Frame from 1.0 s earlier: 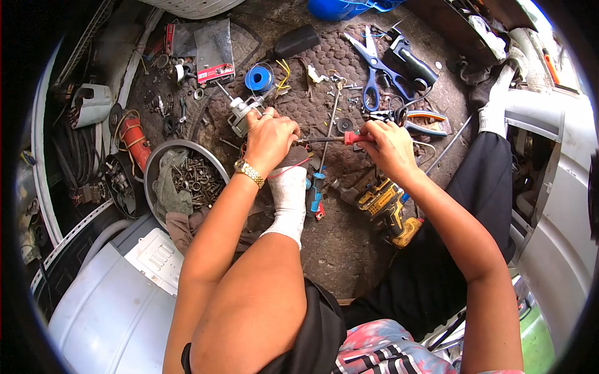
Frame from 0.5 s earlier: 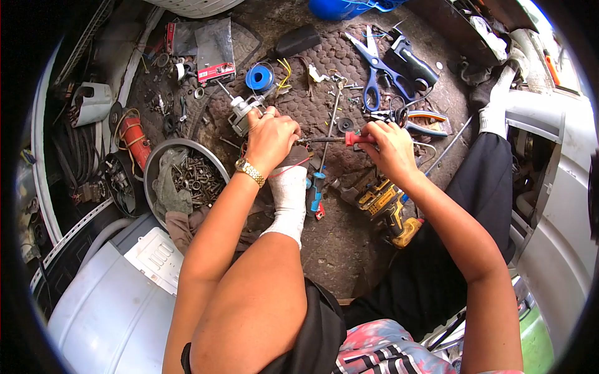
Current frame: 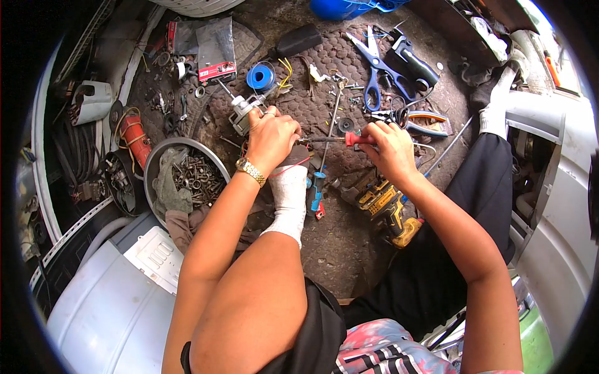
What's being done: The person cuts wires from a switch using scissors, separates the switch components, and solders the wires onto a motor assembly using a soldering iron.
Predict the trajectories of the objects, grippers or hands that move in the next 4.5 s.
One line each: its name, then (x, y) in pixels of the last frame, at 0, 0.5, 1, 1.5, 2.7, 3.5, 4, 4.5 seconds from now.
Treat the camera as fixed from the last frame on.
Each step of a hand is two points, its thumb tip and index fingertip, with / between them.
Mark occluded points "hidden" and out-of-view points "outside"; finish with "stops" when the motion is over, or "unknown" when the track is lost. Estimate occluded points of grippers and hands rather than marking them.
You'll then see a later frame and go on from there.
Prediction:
red-handled soldering iron: (352, 138) (352, 138) (352, 138) (352, 138) (352, 139) (419, 89) (440, 59) (440, 60)
left hand: (296, 138)/(295, 135) (296, 138)/(295, 135) (297, 136)/(295, 136) (297, 136)/(295, 136) (298, 137)/(296, 135) (293, 115)/(291, 113) (259, 103)/(265, 80) (297, 142)/(297, 133)
right hand: (364, 147)/(369, 137) (364, 146)/(370, 137) (364, 145)/(370, 136) (364, 145)/(368, 137) (364, 147)/(367, 138) (425, 102)/(433, 96) (443, 69)/(449, 65) (450, 72)/(459, 66)

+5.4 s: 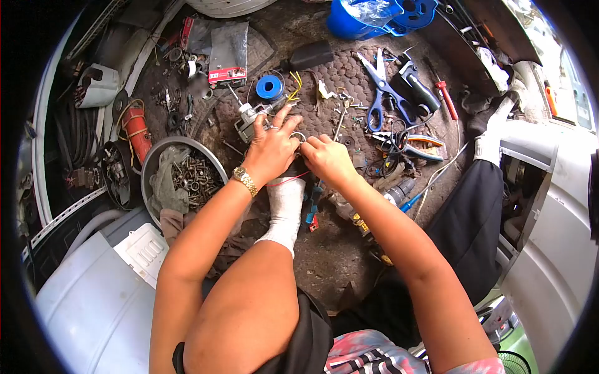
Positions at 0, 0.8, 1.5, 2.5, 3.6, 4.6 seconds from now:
red-handled soldering iron: (442, 87) (442, 87) (442, 87) (440, 116) (327, 169) (322, 170)
left hand: (292, 152)/(291, 146) (296, 145)/(292, 146) (288, 95)/(299, 83) (301, 158)/(299, 155) (298, 159)/(297, 158) (297, 159)/(295, 157)
right hand: (307, 158)/(309, 153) (351, 133)/(357, 129) (352, 140)/(355, 138) (450, 141)/(451, 126) (345, 184)/(340, 174) (342, 184)/(334, 174)

